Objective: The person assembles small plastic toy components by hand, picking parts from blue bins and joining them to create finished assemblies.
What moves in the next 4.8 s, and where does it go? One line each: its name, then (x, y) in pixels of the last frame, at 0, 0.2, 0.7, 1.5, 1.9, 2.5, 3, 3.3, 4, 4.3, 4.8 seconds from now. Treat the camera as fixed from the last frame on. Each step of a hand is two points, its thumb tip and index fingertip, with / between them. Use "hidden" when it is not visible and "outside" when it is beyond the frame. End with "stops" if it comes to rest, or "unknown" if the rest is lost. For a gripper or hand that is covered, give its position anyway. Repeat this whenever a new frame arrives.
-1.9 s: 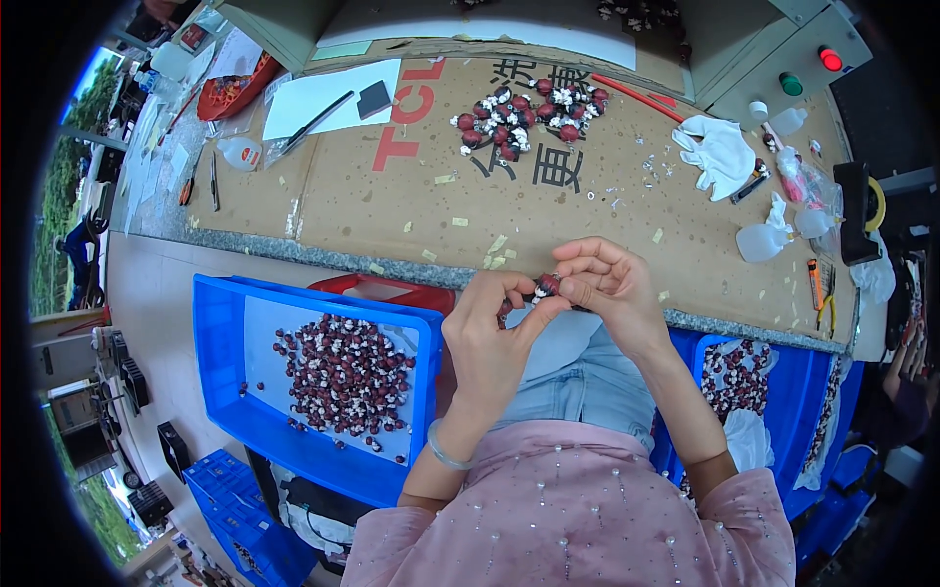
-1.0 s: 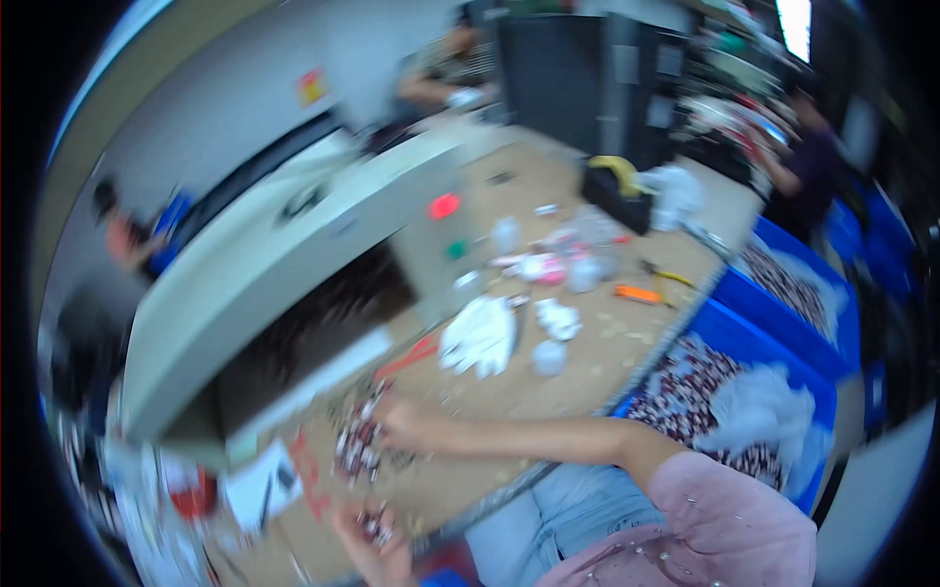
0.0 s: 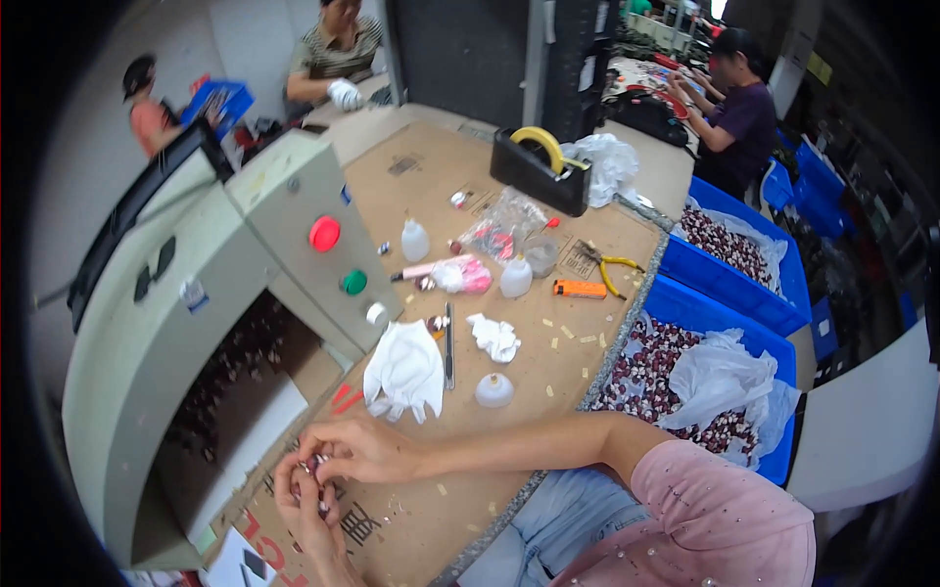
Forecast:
handful of maroon and white figurines: (322, 499) (305, 479) (311, 480) (313, 478) (310, 480) (314, 479) (280, 492) (286, 497) (319, 479) (314, 486) (334, 500)
maroon and white figurine: (313, 462) (320, 452) (322, 451) (322, 442) (323, 444) (324, 446) (259, 467) hidden hidden hidden hidden
left hand: (300, 471)/(296, 455) (314, 453)/(315, 438) (321, 457)/(317, 436) (330, 457)/(316, 437) (327, 457)/(313, 436) (330, 456)/(316, 434) (251, 474)/(257, 455) (248, 468)/(272, 477) (342, 462)/(326, 449) (327, 461)/(328, 456) (304, 464)/(333, 452)
right hand: (325, 470)/(314, 459) (334, 449)/(314, 433) (337, 453)/(327, 437) (334, 448)/(325, 428) (336, 447)/(325, 430) (340, 446)/(326, 428) (349, 461)/(321, 450) (347, 451)/(324, 442) (343, 445)/(297, 432) (339, 453)/(297, 434) (338, 482)/(304, 444)

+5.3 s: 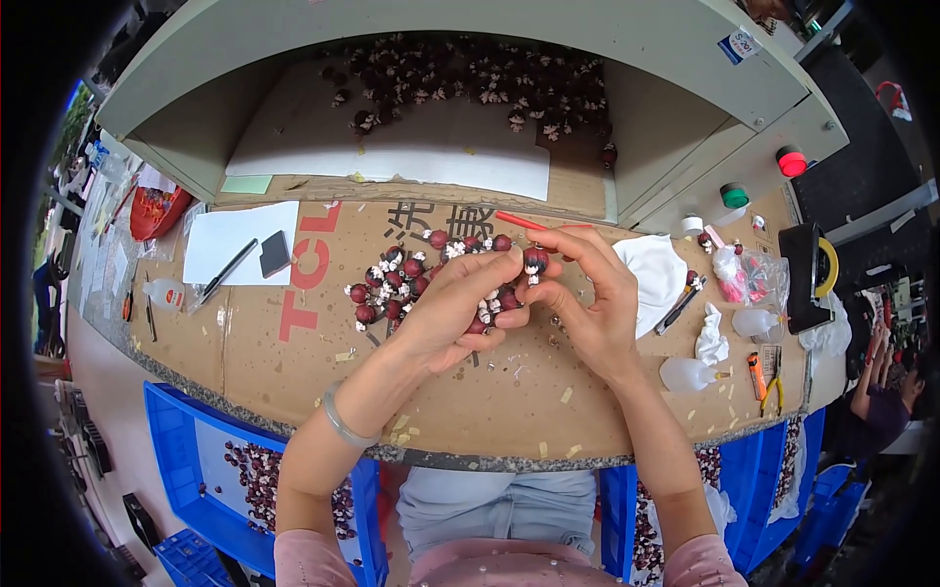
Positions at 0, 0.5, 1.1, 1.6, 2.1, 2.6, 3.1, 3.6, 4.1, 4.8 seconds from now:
handful of maroon and white figurines: (493, 307) (409, 231) (473, 257) (491, 277) (494, 315) (492, 301) (397, 222) (409, 235) (470, 260) (471, 252)
maroon and white figurine: (535, 263) (412, 188) hidden hidden hidden hidden hidden hidden hidden hidden
maroon and white figurine: hidden (501, 244) (561, 252) (552, 264) (548, 266) (543, 264) (409, 168) hidden hidden hidden
maroon and white figurine: hidden hidden hidden hidden hidden hidden (471, 264) (489, 267) (546, 250) (538, 241)
left hand: (515, 246)/(550, 270) (387, 167)/(428, 180) (523, 250)/(528, 261) (541, 269)/(543, 286) (530, 262)/(547, 290) (529, 252)/(545, 284) (396, 168)/(442, 171) (403, 161)/(426, 204) (520, 250)/(527, 249) (520, 248)/(528, 256)
right hand: (532, 292)/(538, 235) (517, 259)/(508, 219) (564, 256)/(559, 232) (547, 277)/(551, 238) (535, 298)/(551, 238) (533, 294)/(553, 241) (533, 264)/(524, 213) (495, 283)/(494, 257) (553, 264)/(562, 229) (568, 249)/(555, 244)

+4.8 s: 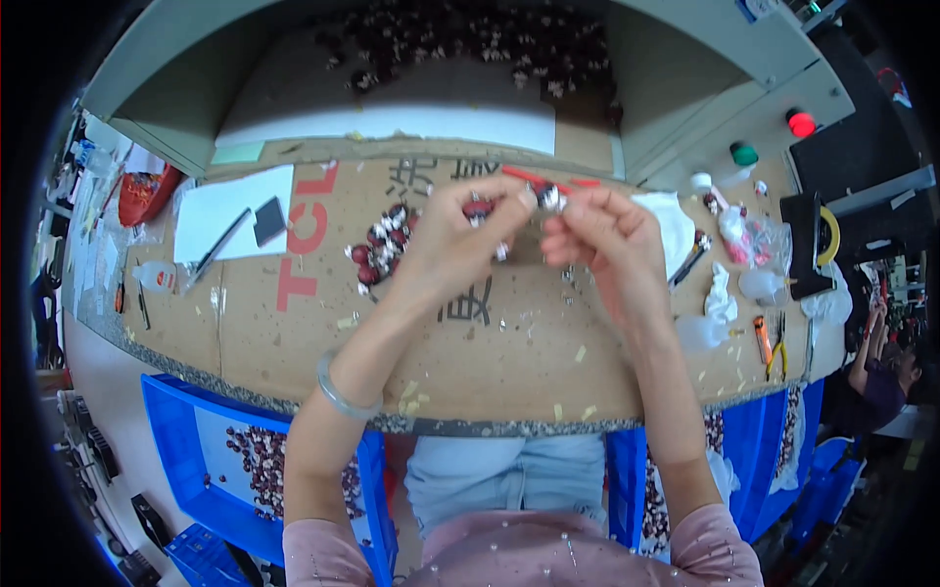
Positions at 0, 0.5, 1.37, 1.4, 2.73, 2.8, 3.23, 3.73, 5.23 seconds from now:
handful of maroon and white figurines: (479, 210) (482, 216) (487, 209) (486, 214) (390, 207) (420, 217) (431, 215) (448, 211) (266, 431)
left hand: (530, 204)/(536, 213) (531, 203)/(533, 195) (544, 212)/(551, 193) (541, 213)/(550, 196) (438, 174)/(416, 145) (465, 186)/(449, 159) (525, 225)/(502, 210) (476, 221)/(474, 219) (254, 446)/(255, 426)
right hand: (577, 205)/(564, 201) (566, 220)/(565, 211) (565, 225)/(572, 216) (565, 226)/(571, 217) (510, 226)/(509, 223) (504, 229)/(505, 224) (518, 247)/(516, 236) (524, 222)/(511, 195) unknown

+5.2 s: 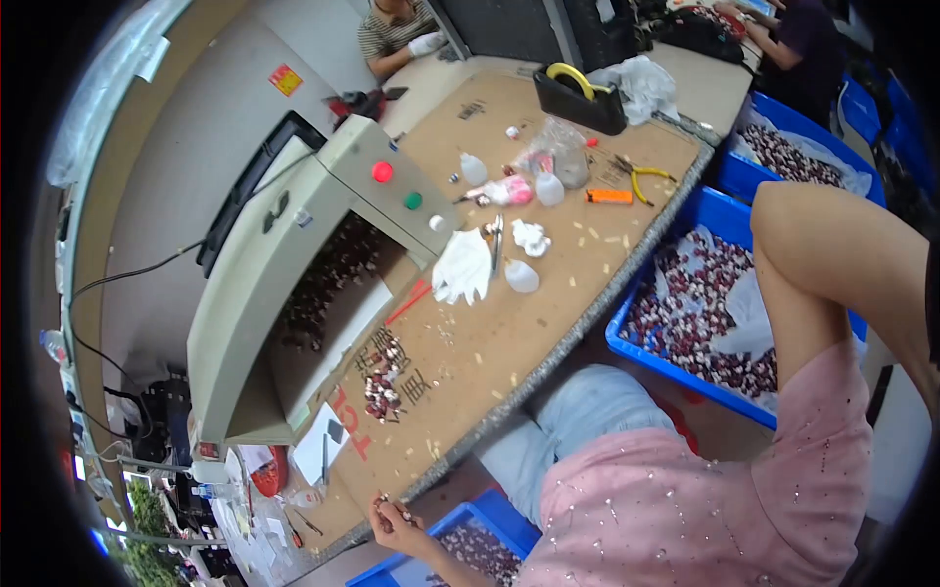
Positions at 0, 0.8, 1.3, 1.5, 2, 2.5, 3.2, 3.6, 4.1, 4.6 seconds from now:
handful of maroon and white figurines: (388, 517) (400, 531) (446, 585) outside hidden hidden hidden hidden hidden hidden
maroon and white figurine: hidden hidden hidden hidden hidden hidden hidden (391, 327) (396, 315) (409, 309)
left hand: (384, 526)/(382, 519) (395, 515)/(394, 507) (438, 571)/(437, 567) (476, 583)/(474, 584) (460, 580)/outside (412, 410)/(356, 389) (408, 333)/(397, 316) (385, 331)/(380, 322) (392, 317)/(391, 308) (411, 322)/(409, 312)

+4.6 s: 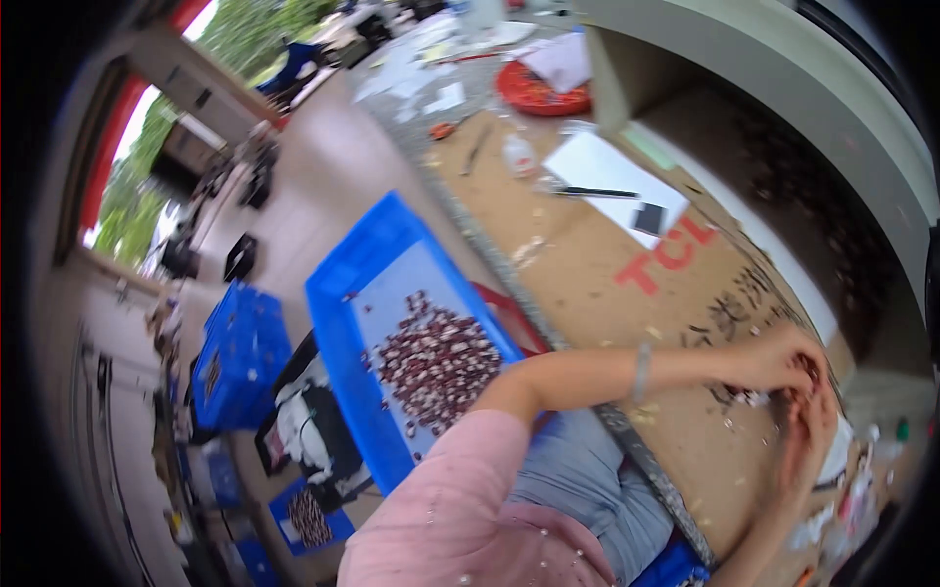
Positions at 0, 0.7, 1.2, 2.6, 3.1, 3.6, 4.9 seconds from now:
maroon and white figurine: hidden hidden hidden (790, 374) (785, 371) (793, 331) hidden
maroon and white figurine: hidden hidden hidden hidden hidden (776, 360) (804, 381)
left hand: (800, 388)/(811, 385) (804, 378)/(813, 367) (804, 383)/(815, 373) (781, 361)/(792, 351) (786, 370)/(797, 366) (786, 321)/(795, 330) (786, 314)/(773, 335)
right hand: (814, 392)/(814, 367) (819, 382)/(809, 385) (810, 390)/(805, 383) (783, 385)/(792, 367) (789, 385)/(787, 370) (771, 370)/(779, 347) (796, 387)/(809, 378)

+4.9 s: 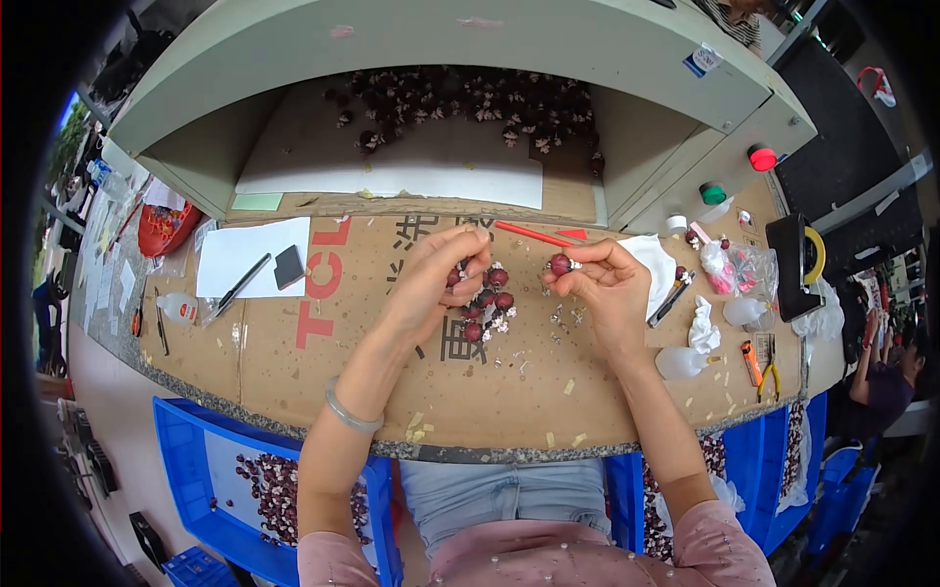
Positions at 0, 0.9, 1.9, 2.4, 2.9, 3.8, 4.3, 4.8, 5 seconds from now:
maroon and white figurine: (562, 264) (542, 263) (450, 238) hidden hidden hidden hidden hidden hidden
maroon and white figurine: hidden hidden (508, 302) (541, 274) (536, 278) (496, 229) hidden hidden hidden
maroon and white figurine: hidden hidden hidden hidden hidden (501, 276) (533, 258) (528, 266) (533, 266)
small bunch of maroon and white figurines: (457, 273) (490, 274) (454, 257) (475, 270) (483, 273) (458, 247) (460, 254) (489, 280) (488, 277)
left hand: (476, 231)/(477, 262) (534, 271)/(536, 256) (437, 210)/(461, 229) (517, 269)/(512, 268) (523, 273)/(525, 262) (489, 238)/(500, 230) (503, 247)/(500, 255) (528, 289)/(536, 246) (537, 283)/(539, 248)
right hand: (557, 277)/(567, 256) (550, 278)/(557, 252) (516, 317)/(508, 288) (541, 293)/(552, 247) (531, 300)/(549, 243) (514, 288)/(512, 261) (535, 283)/(534, 245) (541, 270)/(526, 257) (540, 271)/(530, 275)

